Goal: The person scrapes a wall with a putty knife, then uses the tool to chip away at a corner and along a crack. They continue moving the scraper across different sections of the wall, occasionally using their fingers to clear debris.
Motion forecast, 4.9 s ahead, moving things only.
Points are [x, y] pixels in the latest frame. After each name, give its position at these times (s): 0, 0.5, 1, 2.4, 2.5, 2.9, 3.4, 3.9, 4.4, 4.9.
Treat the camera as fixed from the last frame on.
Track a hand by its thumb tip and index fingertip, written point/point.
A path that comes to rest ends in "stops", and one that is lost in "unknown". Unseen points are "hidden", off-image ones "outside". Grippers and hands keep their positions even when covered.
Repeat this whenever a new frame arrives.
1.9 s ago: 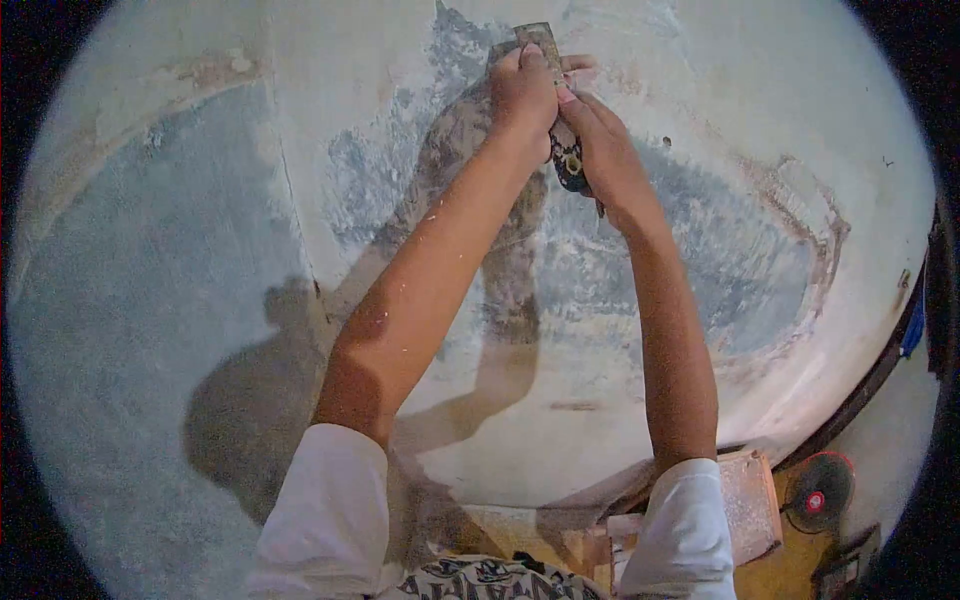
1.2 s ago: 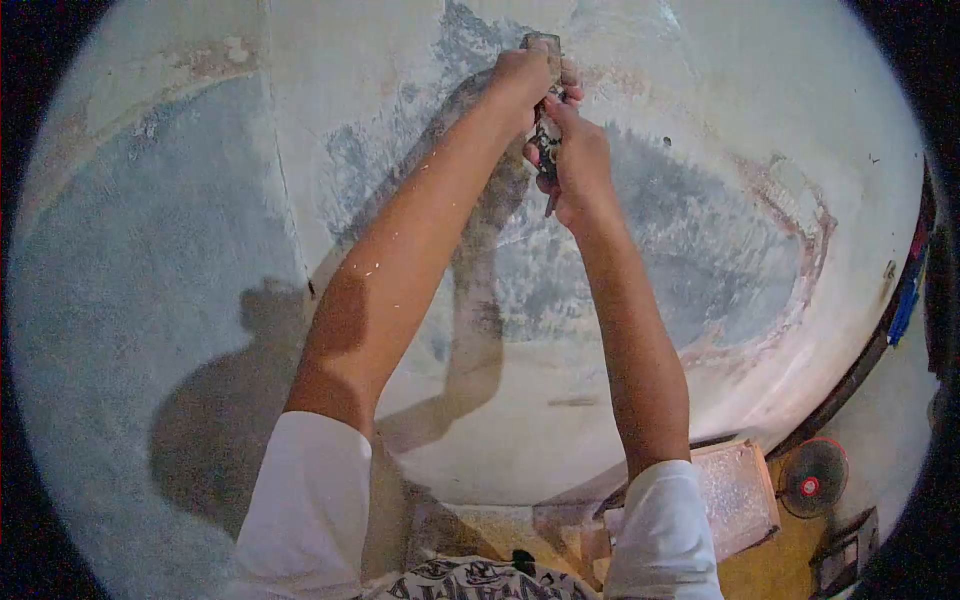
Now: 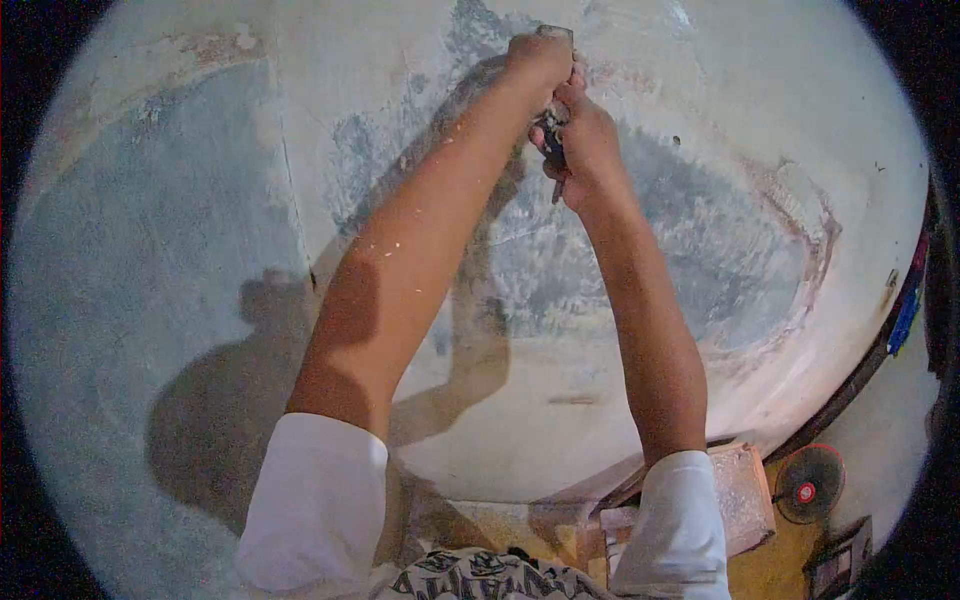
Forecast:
metal putty knife with black and yellow handle: [555, 99] [541, 175] [558, 356] [541, 412] [529, 414] [470, 404] [435, 385] stops
left hand: [567, 40]/[578, 60] [536, 96]/[556, 124] [549, 294]/[569, 321] [532, 405]/[533, 412] [517, 409]/[520, 417] [464, 399]/[438, 384] [442, 385]/[412, 368] stops
right hand: [558, 76]/[537, 90] [547, 168]/[530, 196] [557, 398]/[548, 404] [553, 435]/[542, 426] [543, 435]/[529, 427] [476, 429]/[471, 399] [443, 408]/[437, 382] [445, 401]/[442, 383] [438, 399]/[437, 381] [434, 401]/[433, 381]

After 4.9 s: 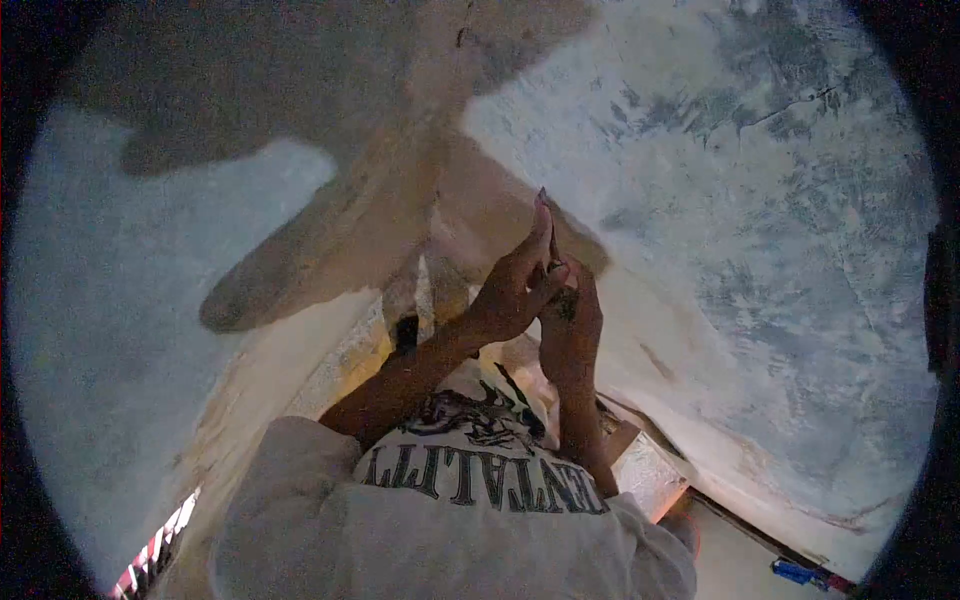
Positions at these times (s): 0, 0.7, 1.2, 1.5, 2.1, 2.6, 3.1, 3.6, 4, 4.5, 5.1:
right hand: [543, 290]/[563, 259] [524, 310]/[561, 263] [528, 295]/[562, 261] [532, 297]/[565, 267] [542, 299]/[570, 267] [530, 299]/[560, 267] [535, 284]/[559, 253] [554, 290]/[573, 256] [541, 290]/[564, 251] stops

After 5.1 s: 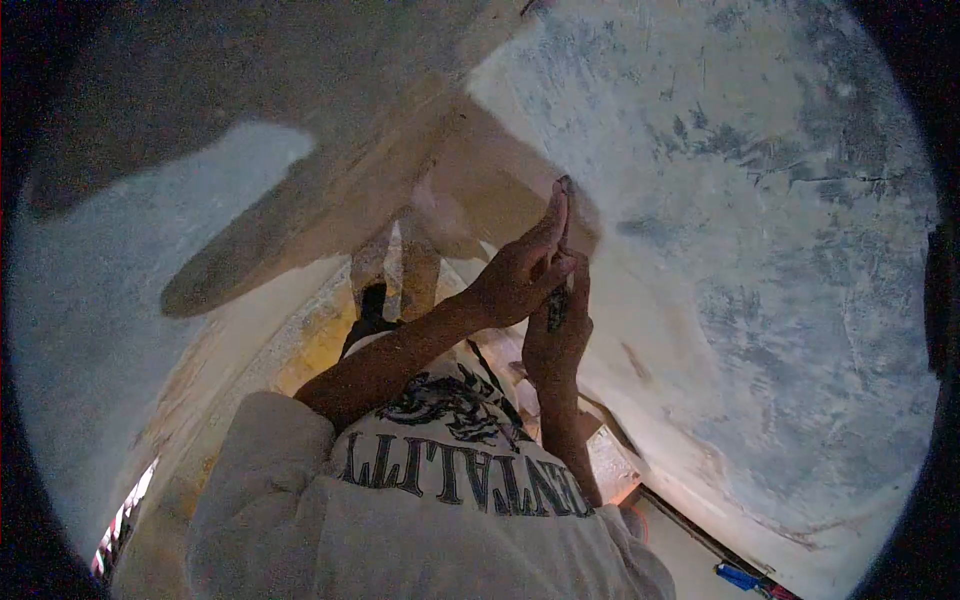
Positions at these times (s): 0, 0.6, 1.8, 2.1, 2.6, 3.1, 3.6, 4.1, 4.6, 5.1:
left hand: [573, 265]/[557, 194] [564, 252]/[552, 185] [573, 263]/[561, 197] [566, 263]/[556, 195] [571, 262]/[555, 195] [566, 258]/[552, 199] [569, 258]/[555, 201] [560, 253]/[546, 195] stops
right hand: [549, 287]/[578, 254] [534, 273]/[568, 244] [559, 292]/[579, 261] [549, 297]/[561, 270] [555, 304]/[574, 257] [543, 289]/[563, 249] [555, 287]/[567, 251] [536, 286]/[557, 248] [543, 286]/[559, 240] [539, 286]/[557, 248]

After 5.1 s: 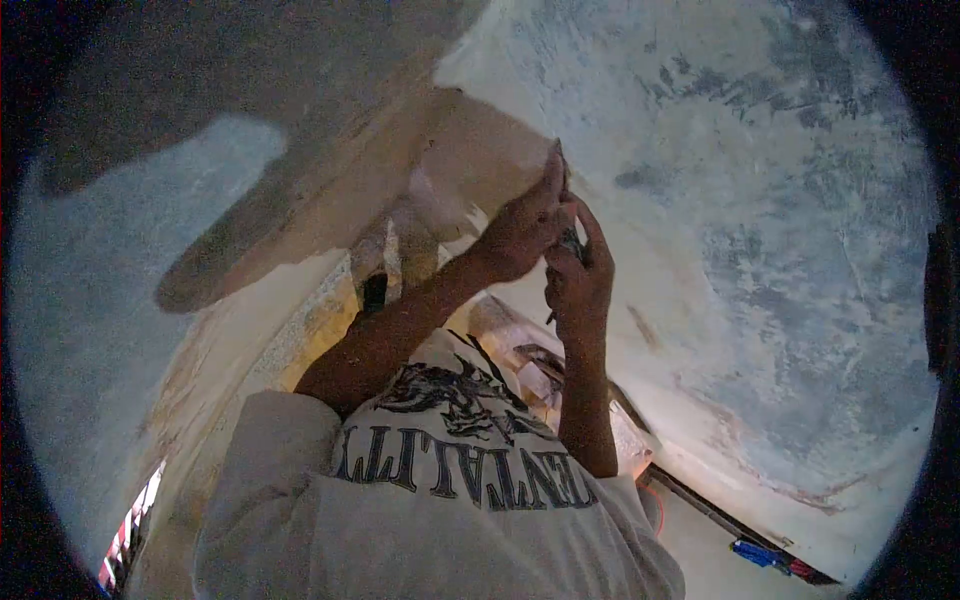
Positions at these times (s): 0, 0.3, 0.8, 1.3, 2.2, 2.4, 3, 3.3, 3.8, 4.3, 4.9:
metal putty knife with black and yellow handle: [566, 206] [577, 216] [566, 216] [566, 216] [570, 219] [570, 218] [568, 201] [560, 187] [535, 169] [617, 181] [634, 139]
left hand: [567, 206]/[551, 149] [577, 209]/[557, 154] [569, 206]/[553, 154] [572, 208]/[556, 159] [572, 208]/[570, 174] [574, 210]/[564, 163] [569, 200]/[556, 151] [562, 188]/[542, 146] [543, 171]/[514, 135] [625, 202]/[616, 119] [639, 162]/[636, 64]
right hand: [553, 237]/[567, 202] [570, 248]/[581, 205] [551, 236]/[563, 195] [555, 244]/[565, 195] [555, 249]/[566, 204] [559, 240]/[569, 204] [556, 238]/[572, 198] [552, 221]/[563, 188] [531, 198]/[543, 168] [595, 238]/[619, 178] [611, 208]/[643, 128]

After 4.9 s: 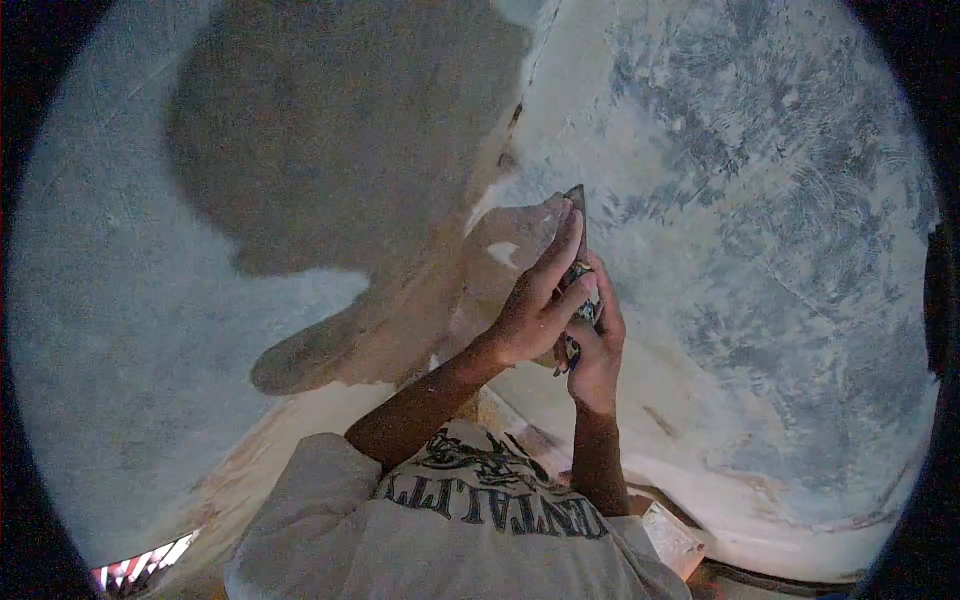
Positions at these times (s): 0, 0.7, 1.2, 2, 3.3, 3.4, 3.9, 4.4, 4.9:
metal putty knife with black and yellow handle: [581, 267] [526, 234] [552, 239] [557, 235] [575, 239] [563, 218] [580, 233] [579, 224] [562, 237]
left hand: [588, 282]/[573, 212] [530, 231]/[517, 182] [553, 232]/[540, 179] [556, 230]/[544, 174] [578, 224]/[562, 172] [573, 205]/[548, 155] [581, 209]/[561, 161] [590, 209]/[569, 155] [562, 231]/[551, 172]
right hand: [570, 319]/[588, 256] [517, 275]/[528, 225] [536, 273]/[556, 220] [546, 267]/[555, 218] [572, 263]/[578, 221] [563, 247]/[568, 208] [573, 258]/[585, 216] [573, 252]/[583, 210] [547, 272]/[560, 231]

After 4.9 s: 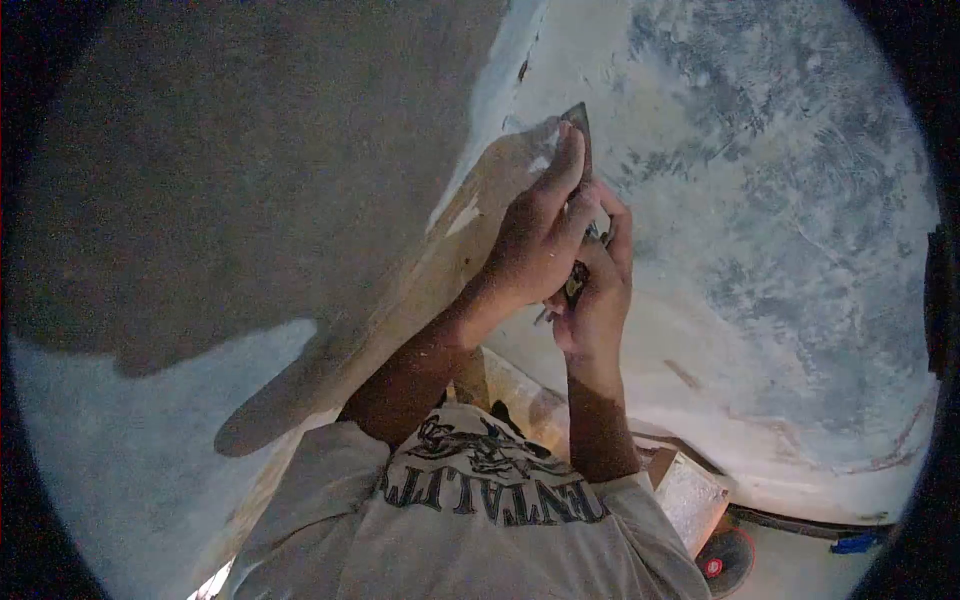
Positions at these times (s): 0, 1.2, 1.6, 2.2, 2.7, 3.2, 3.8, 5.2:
metal putty knife with black and yellow handle: [588, 201] [578, 190] [577, 198] [576, 186] [603, 199] [627, 199] [626, 189] [597, 180]
left hand: [588, 194]/[567, 132] [577, 182]/[553, 120] [577, 188]/[557, 126] [578, 177]/[554, 119] [609, 206]/[579, 140] [594, 145]/[598, 142] [610, 142]/[588, 120] [612, 190]/[578, 101]
right hand: [578, 240]/[584, 194] [575, 227]/[581, 185] [573, 236]/[576, 187] [577, 232]/[577, 185] [592, 255]/[612, 193] [615, 262]/[647, 194] [633, 259]/[632, 173] [587, 241]/[589, 156]

